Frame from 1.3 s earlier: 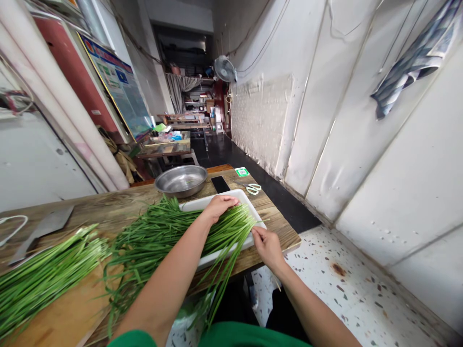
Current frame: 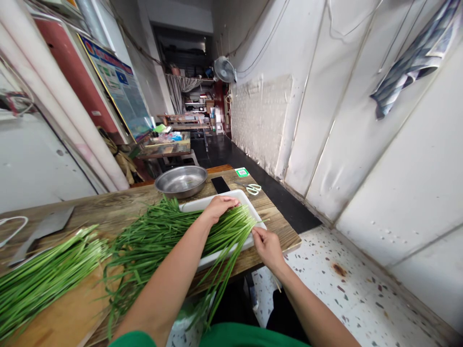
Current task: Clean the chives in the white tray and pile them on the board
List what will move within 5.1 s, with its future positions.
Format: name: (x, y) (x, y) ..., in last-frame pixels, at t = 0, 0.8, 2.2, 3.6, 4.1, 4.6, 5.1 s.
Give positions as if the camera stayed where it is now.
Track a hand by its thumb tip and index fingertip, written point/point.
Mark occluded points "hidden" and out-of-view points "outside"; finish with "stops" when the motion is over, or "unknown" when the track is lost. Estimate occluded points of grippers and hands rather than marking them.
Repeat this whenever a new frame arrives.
bunch of skewered green chives: (228, 232) (228, 232) (229, 237) (228, 233) (228, 233) (228, 233) (218, 220)
thin bamboo skewer: (255, 231) (255, 231) (256, 239) (257, 234) (257, 234) (256, 234) (252, 208)
left hand: (239, 202)/(240, 203) (240, 204)/(240, 203) (230, 217)/(232, 216) (240, 205)/(242, 205) (240, 205)/(243, 203) (240, 208)/(243, 208) (228, 192)/(231, 192)
right hand: (254, 232)/(251, 241) (254, 232)/(250, 241) (257, 241)/(249, 240) (256, 235)/(253, 244) (256, 235)/(255, 246) (256, 235)/(254, 245) (252, 211)/(249, 219)

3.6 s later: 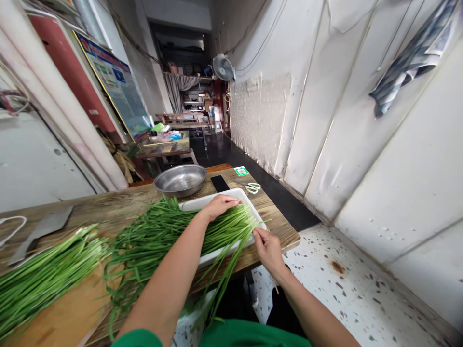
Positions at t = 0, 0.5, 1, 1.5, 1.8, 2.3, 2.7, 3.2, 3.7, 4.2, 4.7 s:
bunch of skewered green chives: (228, 231) (228, 231) (228, 231) (219, 218) (212, 215) (204, 194) (200, 181) (193, 165) (175, 144) (197, 64) (203, 155)
thin bamboo skewer: (256, 232) (256, 232) (256, 232) (252, 206) (240, 186) (232, 162) (233, 142) (216, 122) (181, 63) outside (223, 61)
left hand: (239, 203)/(242, 204) (239, 203)/(242, 202) (239, 206)/(242, 206) (228, 191)/(231, 190) (215, 180)/(220, 179) (186, 221)/(191, 221) (169, 226)/(176, 223) (172, 241)/(193, 226) (200, 243)/(201, 226) (189, 259)/(196, 235) (186, 132)/(199, 123)
right hand: (256, 233)/(252, 241) (255, 233)/(255, 244) (256, 233)/(254, 243) (251, 210)/(249, 218) (239, 191)/(239, 202) (235, 165)/(234, 174) (233, 143)/(237, 158) (218, 126)/(224, 139) (185, 72)/(190, 86) outside (224, 59)/(221, 70)

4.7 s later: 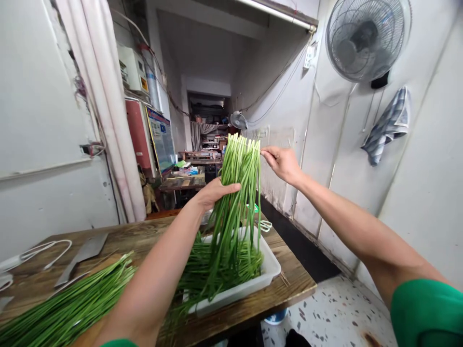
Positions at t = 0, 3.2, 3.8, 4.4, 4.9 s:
bunch of skewered green chives: (238, 198) (137, 268) stops
thin bamboo skewer: hidden hidden (284, 246) (266, 217) (280, 268)
left hand: (240, 188)/(241, 179) (245, 249)/(246, 242) (253, 251)/(252, 252) (253, 244)/(253, 246) (258, 237)/(259, 238)
right hand: (263, 154)/(258, 154) (280, 255)/(281, 259) (272, 241)/(274, 243) (268, 222)/(268, 225) (284, 277)/(277, 263)

